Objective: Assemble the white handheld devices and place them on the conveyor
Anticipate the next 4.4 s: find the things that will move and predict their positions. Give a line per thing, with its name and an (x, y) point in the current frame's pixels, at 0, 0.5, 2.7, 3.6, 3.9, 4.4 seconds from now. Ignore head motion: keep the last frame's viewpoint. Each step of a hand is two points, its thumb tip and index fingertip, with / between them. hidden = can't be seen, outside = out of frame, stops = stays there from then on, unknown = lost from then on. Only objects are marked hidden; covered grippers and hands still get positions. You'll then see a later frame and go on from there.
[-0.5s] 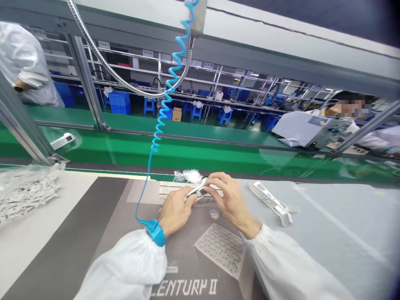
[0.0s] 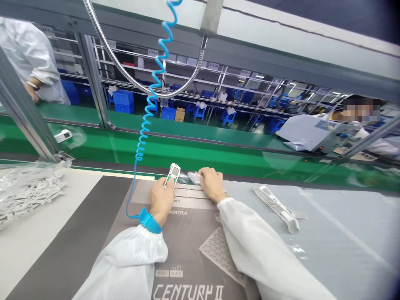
white handheld device body: (172, 176) (172, 176) (235, 193) (167, 155) (160, 149) (159, 150)
white plastic device cover: (277, 208) (266, 194) (212, 192) (166, 155) (159, 149) (159, 150)
left hand: (171, 178)/(173, 182) (174, 178)/(176, 181) (200, 200)/(193, 191) (158, 157)/(154, 154) (153, 159)/(149, 154) (189, 196)/(191, 192)
right hand: (200, 175)/(198, 178) (270, 201)/(273, 205) (221, 176)/(208, 183) (209, 181)/(201, 183) (208, 183)/(201, 183) (201, 201)/(203, 187)

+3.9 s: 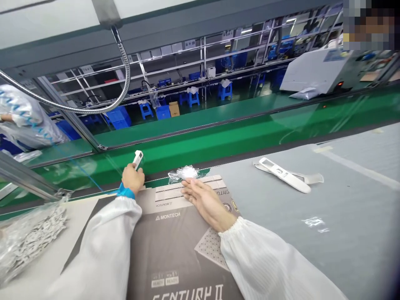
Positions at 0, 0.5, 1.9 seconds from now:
white handheld device body: (136, 160) (127, 164) (127, 164)
white plastic device cover: (136, 160) (127, 164) (127, 164)
white plastic device cover: (284, 175) (284, 175) (263, 181)
white plastic device cover: (306, 178) (306, 178) (272, 175)
left hand: (140, 169)/(137, 166) (179, 197)/(181, 192) (167, 190)/(167, 187)
right hand: (189, 179)/(186, 181) (185, 201)/(187, 185) (273, 186)/(270, 188)

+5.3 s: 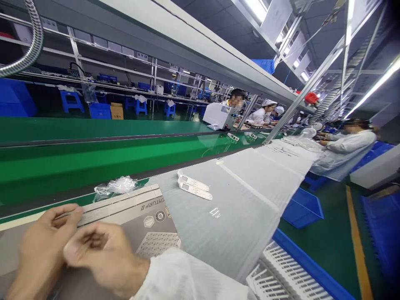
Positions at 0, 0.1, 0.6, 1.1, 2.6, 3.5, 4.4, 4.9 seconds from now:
left hand: (79, 208)/(75, 213) (90, 207)/(86, 210) (87, 201)/(87, 195) (94, 202)/(89, 187) (80, 198)/(70, 186) (87, 201)/(81, 187) (89, 202)/(83, 187) (94, 202)/(89, 186)

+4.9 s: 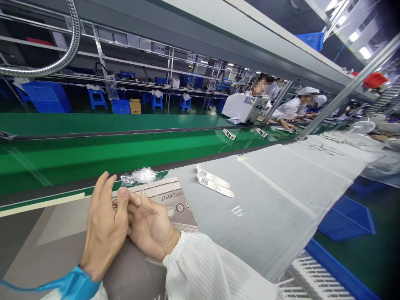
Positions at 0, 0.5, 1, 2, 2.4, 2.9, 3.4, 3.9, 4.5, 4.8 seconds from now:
left hand: (122, 189)/(117, 175) (121, 188)/(115, 175) (96, 186)/(99, 187) (111, 197)/(113, 191) (112, 194)/(111, 189) (112, 197)/(114, 190) (115, 193)/(110, 189) (102, 194)/(97, 172) (50, 185)/(93, 161) (64, 182)/(100, 163)
right hand: (143, 190)/(119, 192) (140, 192)/(121, 191) (91, 249)/(106, 222) (112, 229)/(124, 208) (132, 195)/(123, 196) (134, 196)/(124, 198) (136, 194)/(128, 197) (138, 193)/(132, 194) stops

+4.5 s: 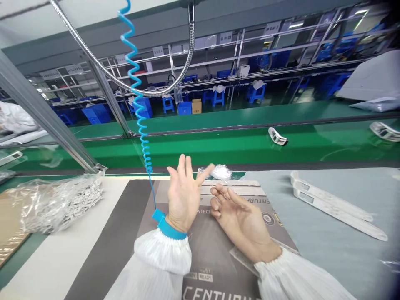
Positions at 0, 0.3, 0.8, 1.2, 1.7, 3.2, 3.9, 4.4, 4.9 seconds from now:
white handheld device body: (277, 137) (277, 137) (277, 137) (277, 137) (277, 137) (208, 147) (220, 194) (204, 179) (195, 175)
left hand: (169, 165)/(188, 152) (175, 165)/(192, 154) (196, 186)/(190, 174) (196, 188)/(189, 175) (197, 188)/(192, 177) (191, 172)/(187, 166) (213, 195)/(216, 189) (205, 185)/(207, 180) (195, 179)/(194, 175)
right hand: (228, 187)/(219, 187) (229, 187)/(218, 186) (229, 187)/(219, 187) (228, 187)/(219, 187) (228, 187)/(219, 187) (220, 140)/(218, 145) (227, 191)/(226, 194) (215, 172)/(213, 174) (214, 173)/(215, 178)

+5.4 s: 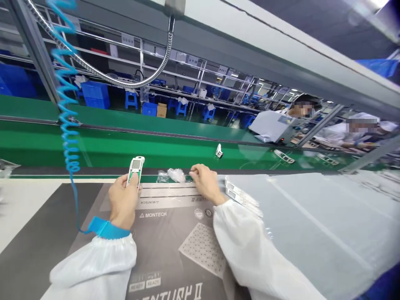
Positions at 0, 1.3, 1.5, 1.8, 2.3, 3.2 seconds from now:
white handheld device body: (134, 172) (175, 184) (178, 182) (195, 197) (180, 189) (119, 149)
white plastic device cover: (244, 203) (174, 187) (176, 184) (192, 199) (177, 190) (122, 149)
left hand: (137, 174)/(135, 174) (175, 189)/(174, 179) (179, 191)/(179, 181) (196, 208)/(186, 196) (184, 193)/(182, 180) (123, 154)/(116, 151)
right hand: (197, 173)/(193, 174) (183, 183)/(180, 177) (188, 179)/(181, 178) (204, 173)/(193, 185) (183, 182)/(177, 182) (176, 196)/(176, 195)

